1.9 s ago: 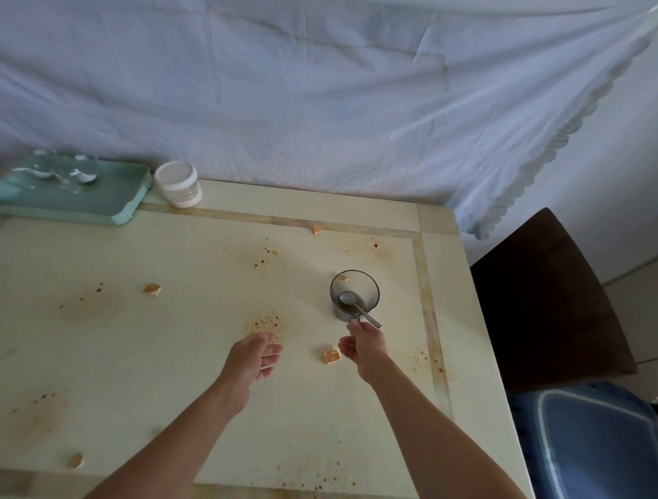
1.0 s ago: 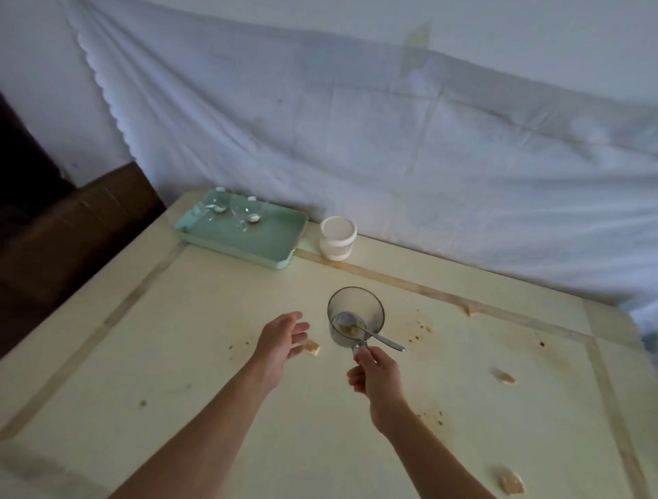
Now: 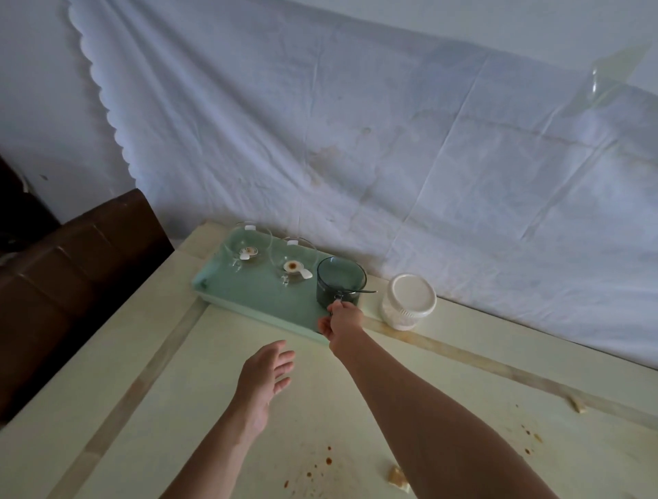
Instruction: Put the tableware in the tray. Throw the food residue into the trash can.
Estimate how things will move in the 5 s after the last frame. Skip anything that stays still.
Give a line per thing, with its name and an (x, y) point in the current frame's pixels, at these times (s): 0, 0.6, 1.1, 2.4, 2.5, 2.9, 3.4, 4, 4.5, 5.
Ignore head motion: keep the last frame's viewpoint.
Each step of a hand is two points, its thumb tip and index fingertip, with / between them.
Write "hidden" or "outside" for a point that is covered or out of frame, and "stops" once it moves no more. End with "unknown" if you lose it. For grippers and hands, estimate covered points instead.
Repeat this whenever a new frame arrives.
square cracker piece: (398, 478) (398, 478) (398, 478) outside outside outside hidden hidden hidden hidden
left hand: (276, 349)/(285, 339) (282, 367)/(291, 359) (385, 484)/(386, 466) outside outside outside outside outside outside outside
right hand: (335, 304)/(328, 306) (364, 336)/(365, 330) outside outside outside outside outside outside outside outside

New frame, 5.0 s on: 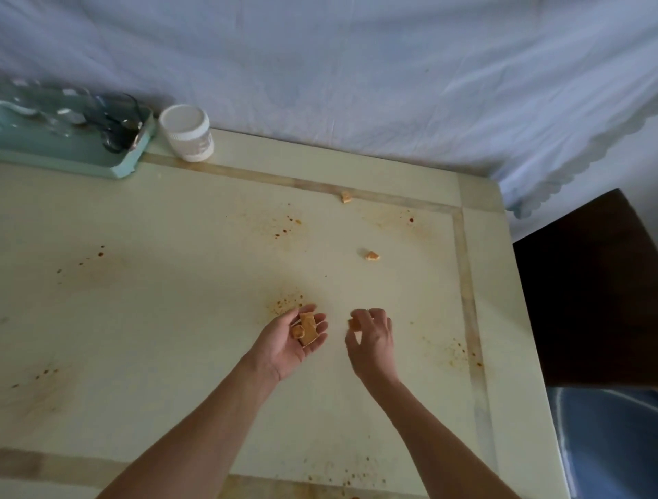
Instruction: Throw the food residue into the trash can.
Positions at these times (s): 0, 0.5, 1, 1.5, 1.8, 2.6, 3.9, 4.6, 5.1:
large cracker piece: (308, 328) (331, 277) (337, 251) (316, 253) (321, 258) hidden hidden hidden hidden
square cracker piece: (355, 324) (333, 289) (339, 263) (319, 266) (324, 272) (313, 289) outside hidden outside
small cracker piece: (372, 255) (351, 253) (330, 250) (309, 248) (316, 253) hidden hidden hidden hidden
small cracker piece: (347, 197) (347, 197) (347, 197) (343, 216) (341, 228) (339, 246) hidden hidden hidden
left hand: (300, 310)/(317, 310) (325, 268)/(343, 267) (331, 240)/(345, 239) (315, 241)/(326, 240) (320, 248)/(330, 249) (306, 264)/(321, 262) outside unknown
right hand: (353, 334)/(351, 321) (377, 268)/(364, 252) (346, 234)/(340, 230) (348, 207)/(338, 200) (354, 231)/(340, 221) (344, 246)/(336, 235) outside unknown

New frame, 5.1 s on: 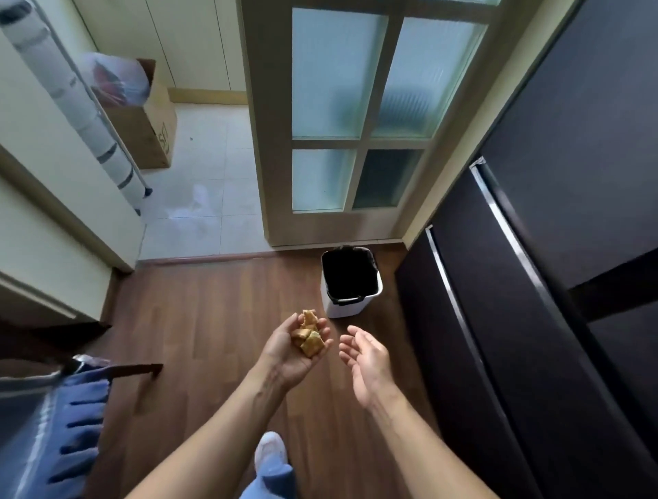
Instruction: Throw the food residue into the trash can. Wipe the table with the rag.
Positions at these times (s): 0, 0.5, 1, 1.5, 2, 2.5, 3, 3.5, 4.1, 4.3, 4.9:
square cracker piece: (311, 344) (343, 271) (354, 276) hidden hidden hidden hidden hidden hidden hidden hidden
left hand: (301, 315)/(318, 317) (337, 259)/(347, 258) (348, 269)/(355, 270) (344, 264)/(348, 267) (263, 276)/(275, 269) outside unknown
right hand: (356, 333)/(345, 330) (367, 266)/(360, 264) (370, 272)/(365, 273) (367, 266)/(361, 267) (305, 265)/(297, 266) outside outside unknown

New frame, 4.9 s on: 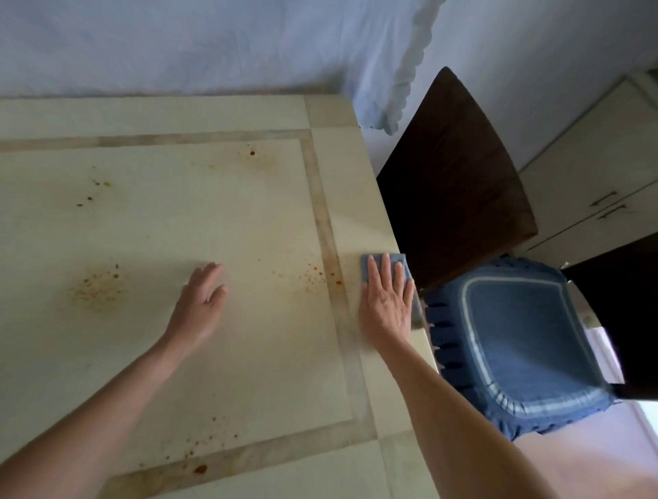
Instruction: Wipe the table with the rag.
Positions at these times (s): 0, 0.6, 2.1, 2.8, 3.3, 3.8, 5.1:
blue folded rag: (389, 288) (277, 276) (251, 183) (240, 160) (326, 116) (199, 131) (225, 134)
left hand: (221, 289)/(220, 268) (199, 250)/(195, 226) (208, 218)/(172, 165) (200, 223)/(174, 165) (199, 225)/(164, 161) (199, 225)/(172, 163) (40, 223)/(19, 161)
right hand: (370, 281)/(375, 252) (255, 283)/(253, 254) (225, 185)/(225, 163) (219, 161)/(214, 140) (304, 105)/(314, 91) (181, 130)/(170, 112) (198, 124)/(201, 107)

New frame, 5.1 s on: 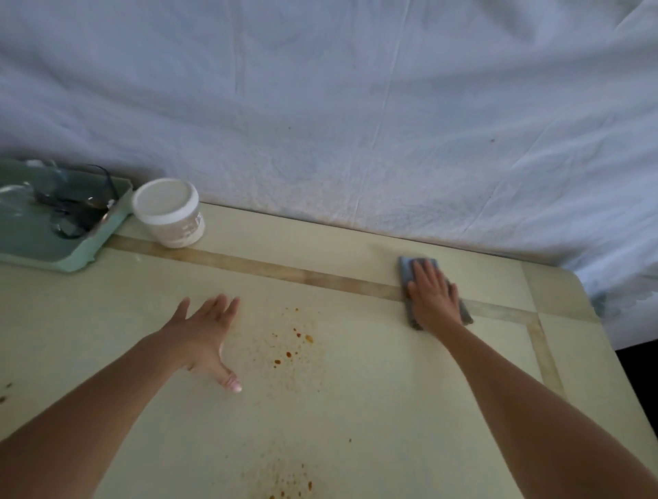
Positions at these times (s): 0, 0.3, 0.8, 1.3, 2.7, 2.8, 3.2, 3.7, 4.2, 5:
blue folded rag: (431, 293) (375, 263) (346, 292) (367, 318) outside outside outside outside outside outside
left hand: (241, 389)/(235, 293) (248, 387)/(235, 293) (247, 382)/(226, 293) (227, 399)/(214, 297) outside/(208, 387) outside/(213, 405) outside/(228, 435) outside/(231, 473) outside outside
right hand: (412, 281)/(415, 260) (355, 253)/(367, 233) (331, 289)/(323, 263) (342, 307)/(353, 282) outside/(196, 489) outside/(244, 469) outside/(518, 486) outside outside outside

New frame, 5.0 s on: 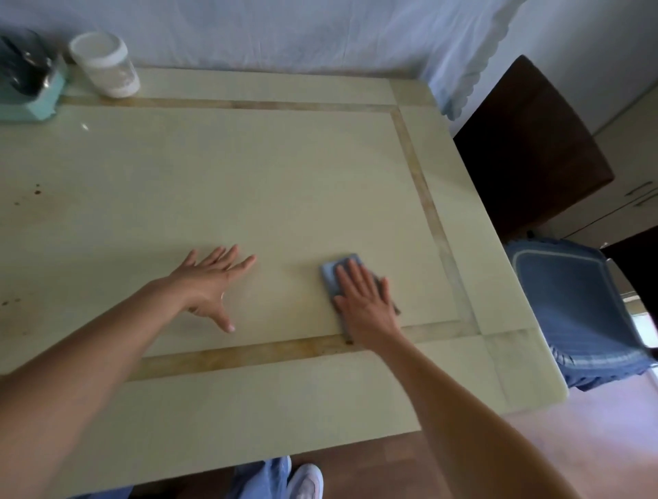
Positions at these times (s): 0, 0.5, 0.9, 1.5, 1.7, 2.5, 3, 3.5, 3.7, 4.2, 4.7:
blue folded rag: (356, 294) (385, 320) (305, 365) (387, 398) (301, 411) (132, 401) (316, 405) (152, 413) (189, 385) outside (191, 337)
left hand: (232, 330)/(252, 251) (258, 329)/(261, 260) (265, 316)/(266, 264) (267, 348)/(274, 308) (257, 346)/(266, 309) (120, 344)/(133, 306) (141, 350)/(156, 312) (74, 359)/(90, 316) (21, 366)/(39, 321) outside outside
right hand: (338, 293)/(341, 262) (367, 317)/(378, 285) (286, 380)/(283, 339) (370, 392)/(392, 359) (276, 418)/(296, 372) (96, 422)/(103, 374) (295, 399)/(319, 363) (114, 424)/(145, 368) (158, 380)/(192, 341) outside (171, 329)/(197, 299)

